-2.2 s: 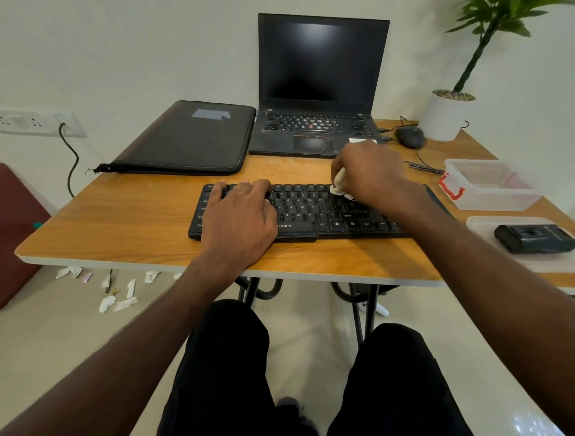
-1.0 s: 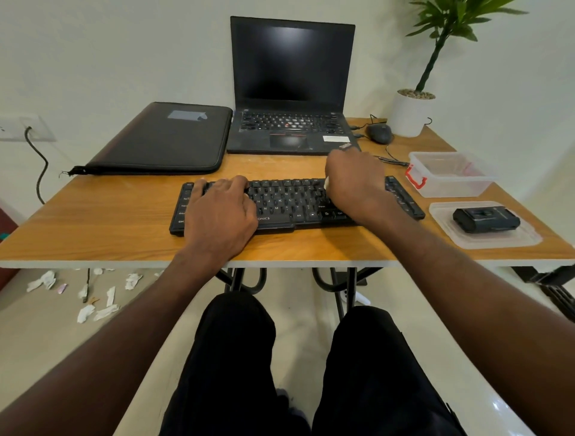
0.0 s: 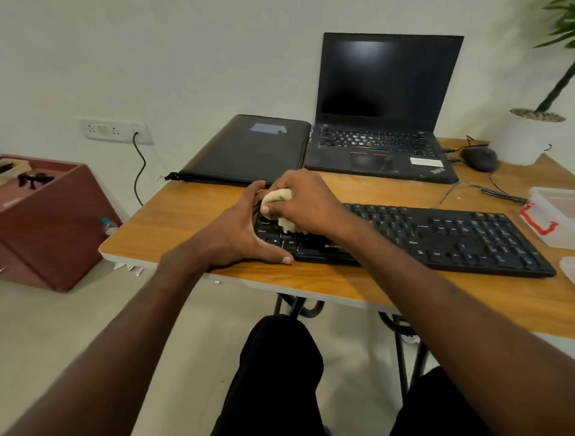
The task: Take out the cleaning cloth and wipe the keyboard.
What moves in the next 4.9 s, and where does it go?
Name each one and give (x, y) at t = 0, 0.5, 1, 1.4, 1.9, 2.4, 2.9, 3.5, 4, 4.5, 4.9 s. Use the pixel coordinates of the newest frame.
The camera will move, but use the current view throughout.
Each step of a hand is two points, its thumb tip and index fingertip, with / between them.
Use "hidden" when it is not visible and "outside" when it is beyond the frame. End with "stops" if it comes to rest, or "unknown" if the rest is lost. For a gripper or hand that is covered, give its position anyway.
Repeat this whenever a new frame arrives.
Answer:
beige cleaning cloth: (279, 207) (272, 201) (264, 207) (302, 217) (301, 212) (284, 217) (298, 217) (316, 218) (353, 210) (359, 214) (401, 214)
left hand: (291, 263)/(268, 180) (288, 259)/(269, 183) (289, 259)/(268, 179) (293, 261)/(271, 184) (295, 263)/(273, 185) (293, 261)/(273, 189) (283, 197)/(264, 180) (269, 194)/(270, 189) (272, 192)/(273, 188) (272, 193)/(274, 189) (273, 192)/(273, 193)
right hand: (263, 210)/(267, 201) (259, 209)/(262, 195) (256, 219)/(254, 206) (306, 214)/(298, 203) (306, 226)/(292, 201) (291, 230)/(276, 209) (295, 233)/(287, 209) (313, 216)/(312, 205) (352, 211)/(347, 202) (365, 219)/(352, 212) (407, 223)/(387, 212)

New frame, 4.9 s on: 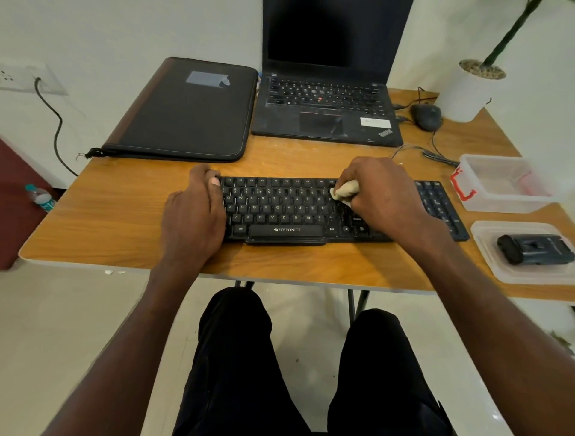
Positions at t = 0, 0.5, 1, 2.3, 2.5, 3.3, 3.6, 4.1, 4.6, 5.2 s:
beige cleaning cloth: (345, 191) (364, 197) (381, 193) (232, 203) (241, 183) (218, 198) (269, 199) (238, 203) (262, 200) (275, 207)
left hand: (214, 177)/(216, 174) (218, 178)/(216, 174) (223, 178)/(217, 172) (242, 248)/(213, 169) (241, 249)/(215, 171) (241, 248)/(211, 170) (240, 250)/(211, 170) (241, 250)/(211, 172) (240, 250)/(213, 172) (238, 193)/(210, 166)
right hand: (350, 199)/(333, 189) (373, 206)/(352, 193) (381, 199)/(374, 184) (221, 218)/(221, 194) (239, 192)/(231, 175) (205, 211)/(206, 193) (244, 202)/(245, 180) (236, 217)/(228, 200) (265, 205)/(243, 196) (280, 216)/(259, 199)

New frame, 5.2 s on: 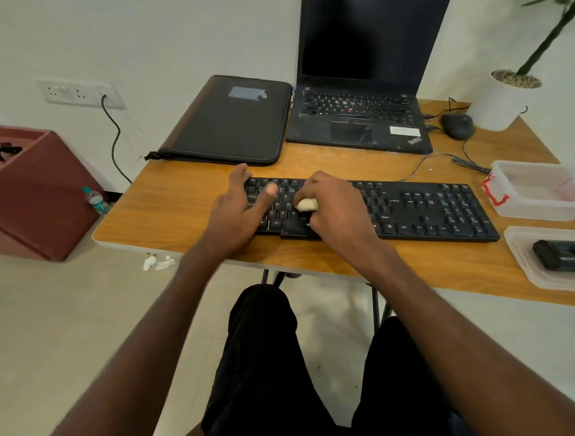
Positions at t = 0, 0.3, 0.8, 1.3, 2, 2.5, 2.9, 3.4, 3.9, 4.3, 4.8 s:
beige cleaning cloth: (307, 205) (332, 208) (367, 205) (390, 200) (315, 201) (269, 193) (248, 212) (289, 212) (319, 206) (324, 210) (341, 217)
left hand: (275, 190)/(249, 167) (268, 182)/(251, 170) (272, 183)/(254, 173) (273, 185)/(258, 175) (285, 238)/(253, 170) (275, 245)/(252, 170) (276, 247)/(252, 170) (275, 245)/(254, 171) (275, 246)/(253, 171) (273, 246)/(252, 171) (291, 199)/(263, 162)
right hand: (311, 214)/(292, 197) (345, 215)/(322, 207) (375, 208)/(368, 200) (382, 206)/(389, 195) (308, 217)/(306, 191) (268, 201)/(261, 194) (254, 217)/(238, 209) (298, 214)/(275, 209) (328, 212)/(313, 194) (335, 219)/(315, 202) (363, 230)/(342, 212)

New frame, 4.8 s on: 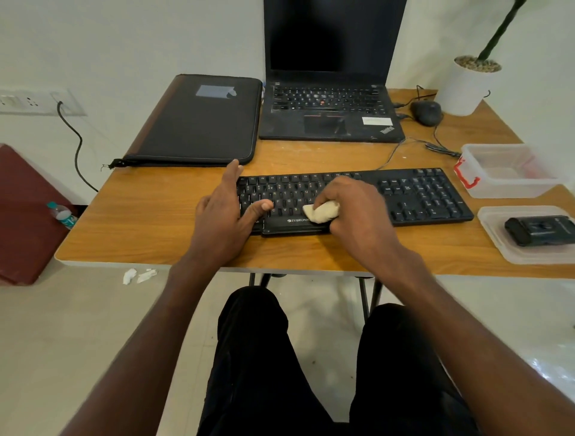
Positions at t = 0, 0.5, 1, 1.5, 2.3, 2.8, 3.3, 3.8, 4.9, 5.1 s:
beige cleaning cloth: (322, 212) (376, 203) (332, 208) (338, 189) (236, 220) (242, 211) (268, 205) (275, 214) (292, 224) (339, 214)
left hand: (269, 198)/(237, 161) (257, 194)/(242, 170) (256, 193)/(242, 173) (257, 245)/(228, 170) (253, 246)/(227, 170) (252, 246)/(228, 171) (252, 245)/(226, 171) (249, 245)/(226, 172) (269, 193)/(266, 175) (266, 196)/(268, 182)
right hand: (344, 223)/(321, 207) (385, 210)/(372, 193) (346, 215)/(342, 196) (329, 187)/(340, 175) (242, 226)/(226, 213) (245, 214)/(243, 195) (266, 212)/(274, 190) (274, 223)/(262, 205) (300, 236)/(283, 214) (348, 224)/(334, 202)

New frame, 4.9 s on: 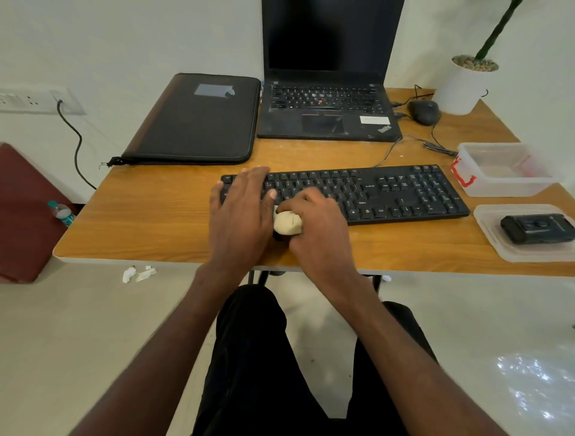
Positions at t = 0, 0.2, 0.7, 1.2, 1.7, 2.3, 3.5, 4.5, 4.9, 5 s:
beige cleaning cloth: (287, 222) (335, 212) (351, 201) (338, 197) (345, 196) (339, 206) (386, 212) (376, 198) (374, 193) (370, 197)
left hand: (265, 191)/(262, 173) (262, 194)/(264, 180) (262, 195)/(265, 182) (264, 196)/(265, 182) (263, 196)/(265, 181) (263, 196)/(264, 183) (332, 201)/(325, 182) (364, 197)/(357, 176) (355, 188)/(356, 183) (354, 194)/(356, 180)
right hand: (295, 234)/(279, 212) (344, 222)/(330, 200) (350, 210)/(339, 195) (339, 199)/(337, 184) (355, 199)/(352, 183) (349, 209)/(349, 189) (389, 215)/(392, 191) (372, 187)/(367, 189) (389, 171)/(375, 177) (379, 184)/(377, 175)

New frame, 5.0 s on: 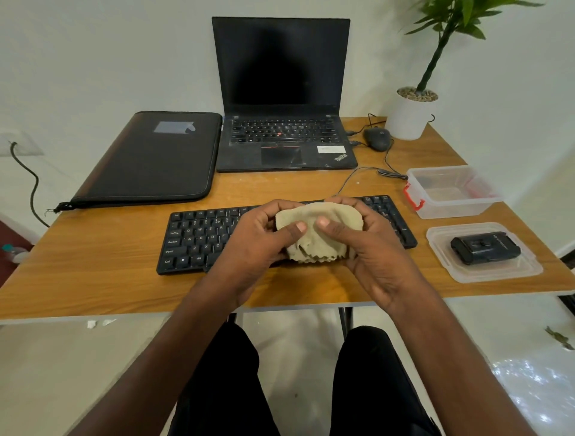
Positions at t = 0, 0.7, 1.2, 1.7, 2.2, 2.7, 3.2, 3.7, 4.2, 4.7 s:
beige cleaning cloth: (318, 231) (343, 234) (332, 206) (366, 233) (349, 242) (357, 244) (367, 234) (364, 235) (382, 245) (341, 215)
left hand: (302, 229)/(305, 215) (320, 229)/(316, 203) (293, 228)/(292, 214) (292, 229)/(295, 214) (321, 239)/(296, 216) (323, 241)/(298, 217) (324, 241)/(299, 217) (321, 241)/(298, 217) (323, 241)/(300, 218) (323, 241)/(301, 213)
right hand: (324, 219)/(324, 208) (336, 229)/(341, 213) (326, 213)/(321, 201) (353, 234)/(352, 224) (349, 247)/(340, 230) (353, 245)/(344, 230) (363, 244)/(354, 228) (369, 243)/(351, 235) (384, 253)/(370, 251) (346, 218)/(335, 206)

